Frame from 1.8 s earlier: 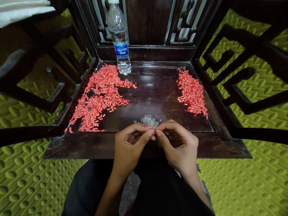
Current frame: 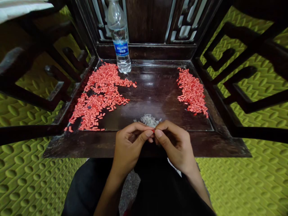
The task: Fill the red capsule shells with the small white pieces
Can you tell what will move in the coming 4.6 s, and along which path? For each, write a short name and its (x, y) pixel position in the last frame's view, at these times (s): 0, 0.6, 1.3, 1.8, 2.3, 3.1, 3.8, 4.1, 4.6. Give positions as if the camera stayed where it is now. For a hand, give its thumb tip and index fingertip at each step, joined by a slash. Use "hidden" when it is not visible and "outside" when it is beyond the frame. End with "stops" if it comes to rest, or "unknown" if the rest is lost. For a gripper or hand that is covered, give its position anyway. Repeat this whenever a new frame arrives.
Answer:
red capsule shell: (153, 130) (153, 131) (154, 133) (154, 134) (154, 135) (153, 132) (172, 116) hidden hidden
left hand: (155, 130)/(155, 132) (155, 131)/(155, 133) (155, 133)/(156, 134) (156, 134)/(155, 135) (157, 134)/(156, 136) (156, 133)/(154, 136) (126, 128)/(127, 122) (107, 129)/(105, 131) (120, 124)/(117, 127)
right hand: (153, 130)/(154, 142) (154, 131)/(154, 142) (154, 132)/(154, 145) (151, 136)/(153, 145) (151, 137)/(153, 147) (157, 129)/(155, 133) (174, 118)/(170, 118) (180, 113)/(178, 108) (163, 125)/(158, 121)

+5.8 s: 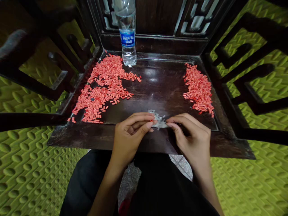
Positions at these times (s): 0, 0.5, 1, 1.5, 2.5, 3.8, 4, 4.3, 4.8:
red capsule shell: (153, 121) (149, 121) (152, 123) (156, 127) (150, 121) stops
small white piece: hidden hidden (169, 125) (160, 120) hidden (156, 118) stops
left hand: (155, 123)/(155, 120) (153, 122)/(149, 120) (157, 123)/(152, 124) (160, 128)/(159, 126) (156, 123)/(155, 123) (152, 122)/(148, 118) (152, 124)/(149, 116) (151, 123)/(148, 116) (150, 121)/(148, 117)
right hand: (170, 121)/(166, 124) (172, 122)/(167, 122) (171, 121)/(170, 124) (162, 116)/(167, 110) (152, 121)/(150, 120) (158, 121)/(157, 118) stops

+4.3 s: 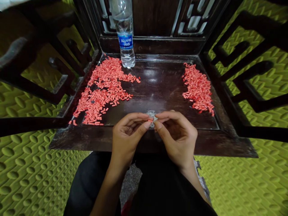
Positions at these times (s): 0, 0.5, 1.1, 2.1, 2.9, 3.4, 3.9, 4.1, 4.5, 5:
left hand: (151, 123)/(147, 117) (150, 122)/(147, 118) (152, 124)/(148, 118) (151, 124)/(149, 119) (152, 125)/(153, 124) (151, 125)/(155, 124) (151, 124)/(153, 123) stops
right hand: (156, 122)/(156, 118) (156, 122)/(155, 119) (157, 122)/(156, 119) (154, 123)/(156, 123) (156, 125)/(157, 125) (156, 125)/(157, 126) (154, 122)/(156, 121) (154, 122)/(156, 120) (152, 122)/(154, 122) (153, 123)/(154, 125)

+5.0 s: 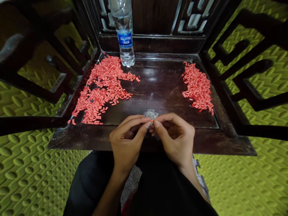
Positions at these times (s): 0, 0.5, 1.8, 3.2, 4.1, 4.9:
red capsule shell: (152, 121) (152, 121) (153, 122) (152, 120) (194, 106) hidden
left hand: (151, 123)/(154, 120) (151, 122)/(154, 120) (151, 123)/(156, 122) (151, 121)/(154, 119) (102, 120)/(102, 122) (141, 116)/(142, 120)
right hand: (153, 122)/(154, 124) (154, 121)/(154, 124) (153, 121)/(154, 128) (154, 119)/(153, 122) (194, 109)/(194, 105) (163, 135)/(156, 130)

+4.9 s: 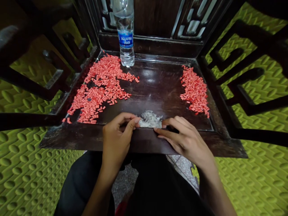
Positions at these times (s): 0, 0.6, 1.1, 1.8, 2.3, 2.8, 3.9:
red capsule shell: hidden (137, 123) (144, 123) (148, 124) (148, 123) (148, 123) (149, 121)
small white piece: hidden (161, 125) (153, 121) hidden hidden hidden hidden
left hand: (139, 117)/(139, 121) (141, 117)/(138, 119) (144, 120)/(142, 119) (149, 119)/(148, 122) (149, 119)/(148, 122) (149, 119)/(148, 121) (152, 122)/(148, 121)
right hand: (160, 137)/(153, 131) (163, 128)/(160, 129) (155, 121)/(154, 122) (150, 121)/(148, 123) (152, 120)/(150, 122) (153, 120)/(151, 123) (153, 122)/(151, 127)

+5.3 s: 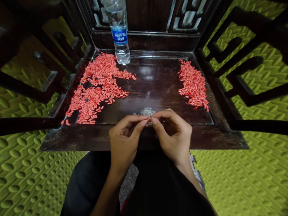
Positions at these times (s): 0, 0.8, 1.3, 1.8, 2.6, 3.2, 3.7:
right hand: (152, 118)/(151, 120) (148, 123)/(146, 127) (149, 125)/(147, 129) stops

